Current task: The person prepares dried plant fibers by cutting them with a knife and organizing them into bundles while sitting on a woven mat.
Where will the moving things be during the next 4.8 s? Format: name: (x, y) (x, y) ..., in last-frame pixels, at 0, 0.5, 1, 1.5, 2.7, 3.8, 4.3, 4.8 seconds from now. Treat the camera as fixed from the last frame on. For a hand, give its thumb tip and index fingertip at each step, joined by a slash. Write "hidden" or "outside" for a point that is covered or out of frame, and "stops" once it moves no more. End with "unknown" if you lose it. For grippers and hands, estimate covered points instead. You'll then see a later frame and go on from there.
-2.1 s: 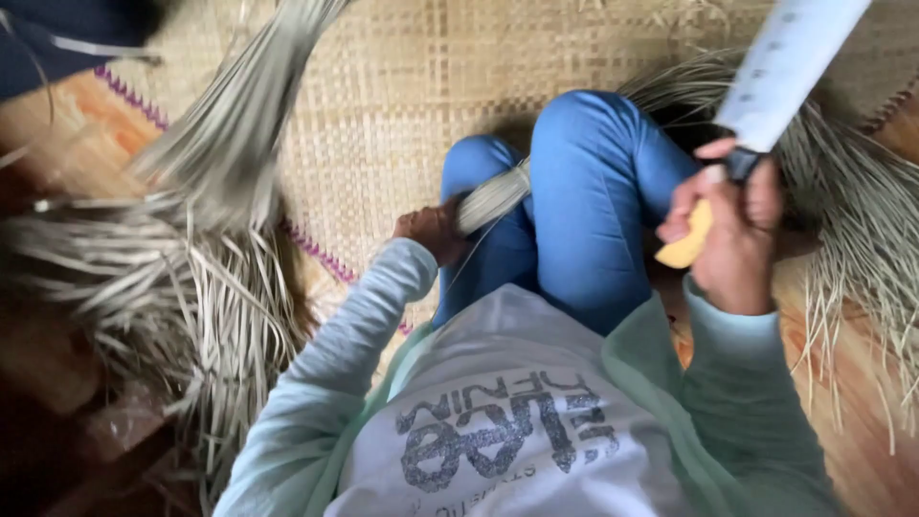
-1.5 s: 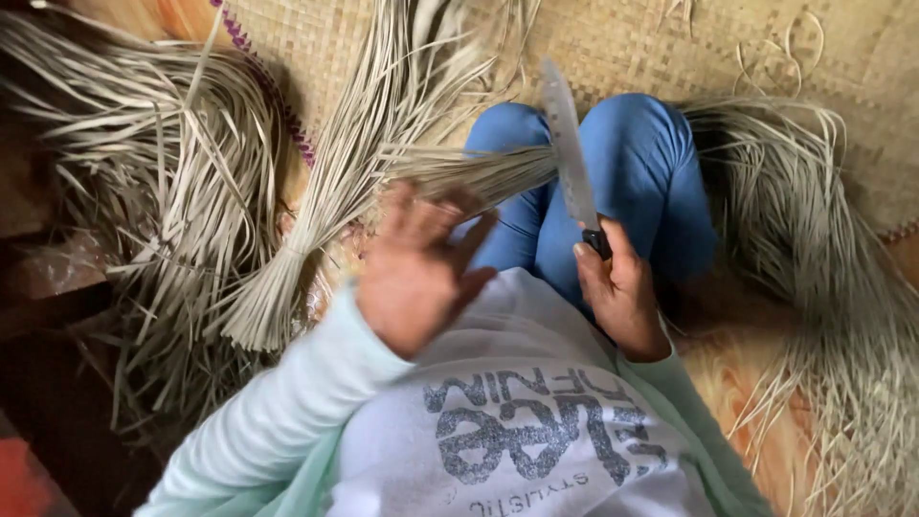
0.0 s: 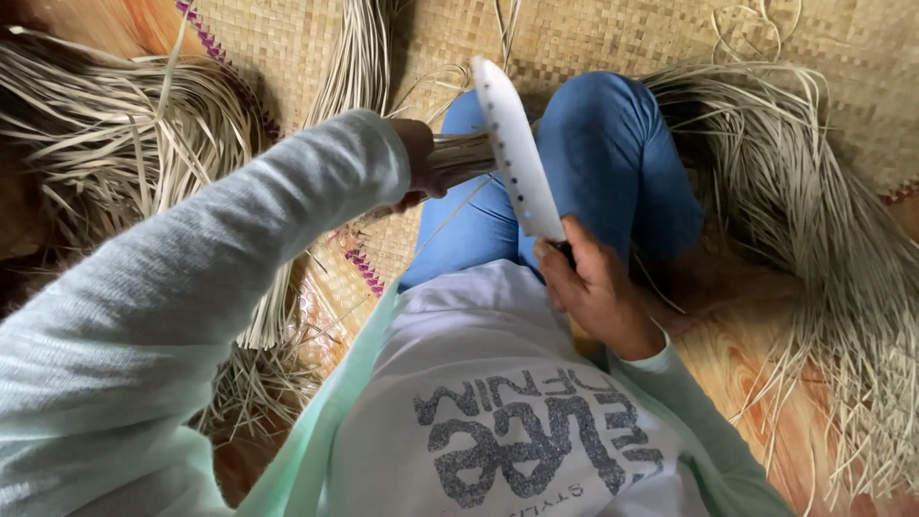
kitchen knife with yellow handle: (534, 201) (481, 229) (493, 234) (487, 239) (432, 182) (431, 182) (428, 181) (501, 242)
tied bundle of dried plant fibers: (474, 154) (498, 144) (503, 150) (500, 149) (505, 147) (501, 149) (501, 150) (510, 152)
left hand: (435, 197)/(428, 185) (436, 204)/(421, 210) (431, 207)/(425, 215) (431, 199)/(427, 213) (423, 210)/(411, 210) (419, 197)/(408, 201) (420, 210)/(406, 213) (439, 206)/(434, 203)
right hand: (539, 249)/(536, 259) (504, 274)/(517, 282) (513, 283)/(525, 288) (508, 288)/(523, 293) (454, 231)/(462, 220) (453, 235)/(462, 215) (447, 224)/(456, 218) (538, 286)/(538, 278)

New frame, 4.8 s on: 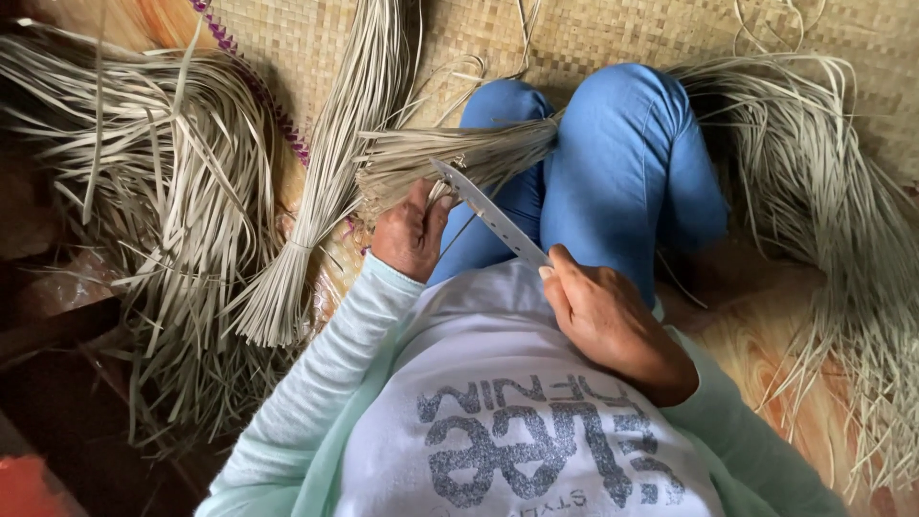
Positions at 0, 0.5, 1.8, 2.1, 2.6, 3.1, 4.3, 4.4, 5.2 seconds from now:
kitchen knife with yellow handle: (511, 236) (456, 193) (511, 215) (517, 241) (464, 199) (442, 176) (514, 242) (508, 236) (504, 240)
tied bundle of dried plant fibers: (520, 144) (521, 144) (518, 144) (520, 145) (520, 149) (518, 154) (496, 153) (498, 154) (520, 151)
left hand: (448, 200)/(442, 197) (438, 211)/(431, 209) (437, 210)/(436, 213) (445, 207)/(442, 203) (452, 225)/(446, 224) (450, 225)/(444, 223) (449, 202)/(436, 199) (448, 203)/(435, 202) (436, 216)/(427, 216)
right hand: (550, 280)/(549, 271) (489, 237)/(493, 230) (555, 262)/(554, 240) (550, 280)/(552, 257) (497, 243)/(502, 239) (477, 224)/(476, 218) (540, 275)/(558, 285) (540, 272)/(557, 283) (533, 270)/(554, 280)

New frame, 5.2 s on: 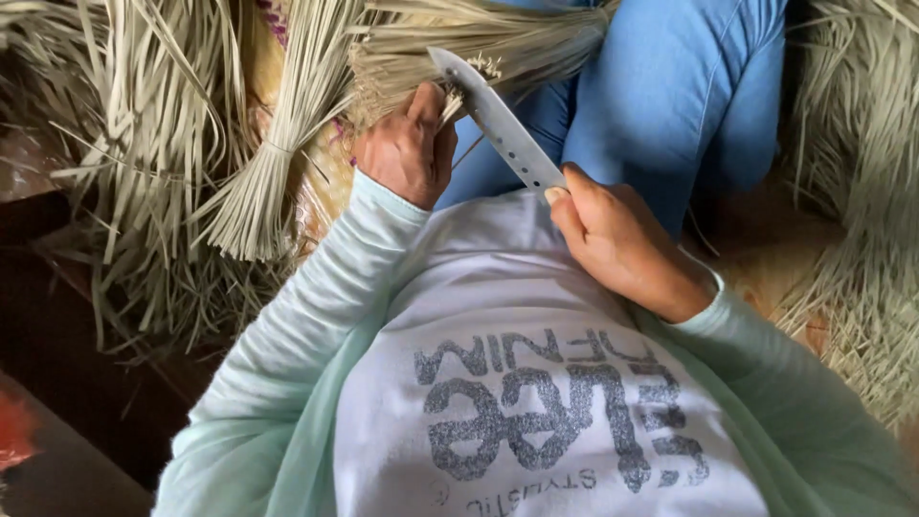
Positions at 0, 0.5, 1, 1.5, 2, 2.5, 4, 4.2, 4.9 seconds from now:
kitchen knife with yellow handle: (526, 155) (463, 86) (494, 116) (545, 138) (539, 174) (504, 140) (467, 103) (514, 122) (557, 172)
tied bundle of dried plant fibers: (560, 40) (568, 60) (563, 59) (566, 49) (569, 46) (569, 54) (558, 65) (560, 59) (581, 43)
left hand: (445, 119)/(434, 118) (462, 133)/(455, 123) (478, 133)/(463, 122) (458, 123)/(441, 124) (460, 119)/(462, 129) (459, 141)/(443, 135) (494, 150)/(487, 135) (474, 120)/(449, 107) (466, 109)/(468, 118)
right hand: (555, 195)/(579, 210) (498, 139)/(496, 122) (521, 164)/(527, 167) (591, 191)/(593, 175) (565, 218)/(568, 209) (530, 180)/(528, 178) (504, 155)/(511, 174) (536, 158)/(541, 174) (591, 212)/(618, 229)

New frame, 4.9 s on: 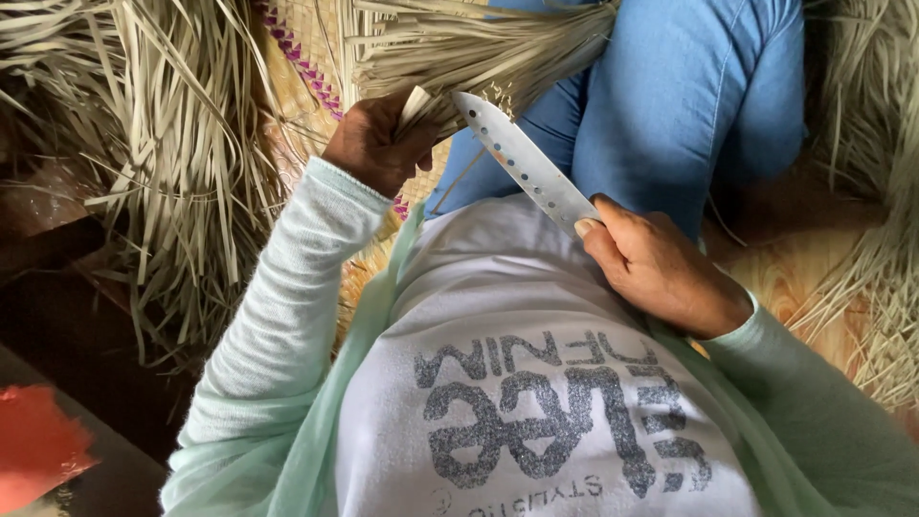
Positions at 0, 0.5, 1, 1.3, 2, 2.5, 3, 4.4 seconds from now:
kitchen knife with yellow handle: (546, 184) (538, 175) (505, 144) (508, 162) (469, 190) outside outside outside
tied bundle of dried plant fibers: (563, 40) (562, 34) (575, 30) (568, 43) (589, 81) (568, 49) (568, 49) outside
left hand: (439, 124)/(441, 134) (441, 122)/(445, 109) (472, 147)/(459, 137) (448, 135)/(439, 126) (401, 184)/(396, 171) (435, 181)/(408, 166) (292, 23)/outside (497, 110)/(487, 38)
right hand: (585, 227)/(615, 245) (581, 225)/(601, 240) (531, 178)/(547, 195) (537, 192)/(549, 205) (511, 209)/(511, 217) outside outside outside

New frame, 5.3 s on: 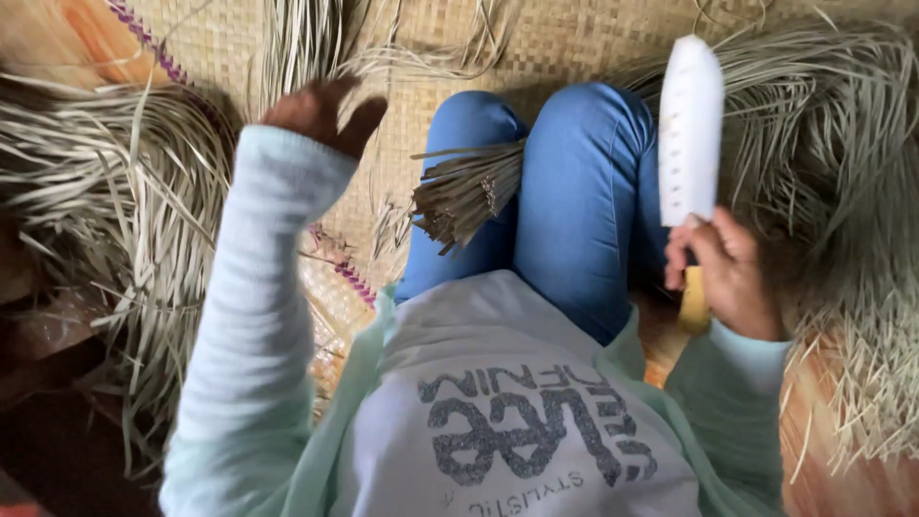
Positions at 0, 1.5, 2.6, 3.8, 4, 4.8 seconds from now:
kitchen knife with yellow handle: (689, 175) (544, 197) (561, 288) (576, 278) (574, 274) (517, 270)
tied bundle of dried plant fibers: (497, 171) (482, 184) (501, 210) (506, 204) (505, 209) (501, 196)
left hand: (399, 110)/(376, 76) (454, 183)/(447, 191) (502, 212)/(460, 223) (486, 199)/(476, 186) (516, 174)/(499, 163) (475, 214)/(458, 228)
right hand: (692, 219)/(681, 242) (555, 249)/(557, 263) (575, 331)/(581, 353) (589, 323)/(594, 350) (589, 320)/(595, 352) (537, 312)/(538, 307)

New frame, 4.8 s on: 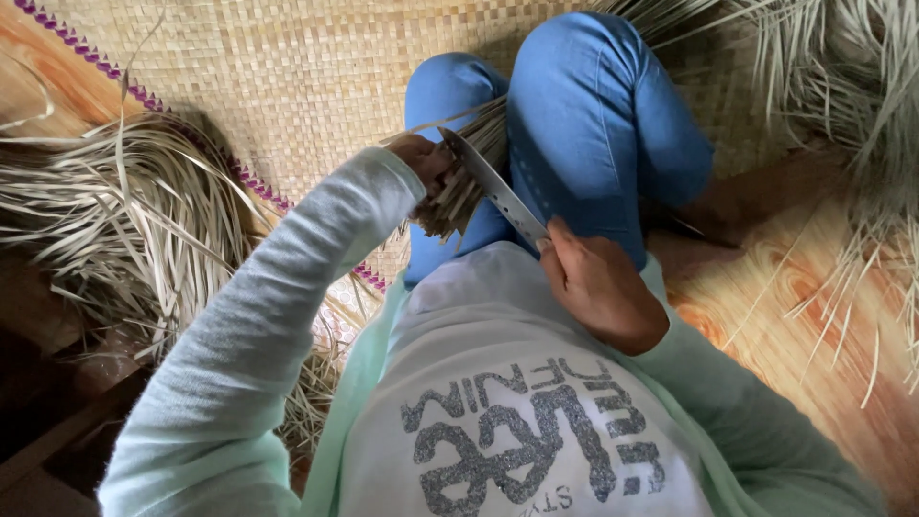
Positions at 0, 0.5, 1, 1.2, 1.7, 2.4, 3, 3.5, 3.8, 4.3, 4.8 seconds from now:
kitchen knife with yellow handle: (514, 210) (514, 208) (519, 210) (505, 195) (489, 157) (560, 193) (522, 200) (499, 194) (448, 139) (530, 189) (523, 203)
left hand: (464, 163)/(452, 182) (456, 169)/(442, 177) (454, 173)/(441, 180) (450, 186)/(437, 191) (453, 173)/(437, 172) (436, 152)/(440, 158) (461, 156)/(450, 161) (450, 171)/(445, 159) (462, 177)/(446, 167) (462, 163)/(443, 174) (457, 175)/(449, 176)
right hand: (542, 250)/(545, 246) (545, 250)/(548, 231) (550, 254)/(551, 238) (535, 235)/(536, 227) (517, 194)/(522, 189) (586, 228)/(583, 239) (551, 238)/(554, 215) (527, 229)/(531, 210) (483, 187)/(487, 178) (557, 235)/(562, 220) (558, 242)/(556, 230)

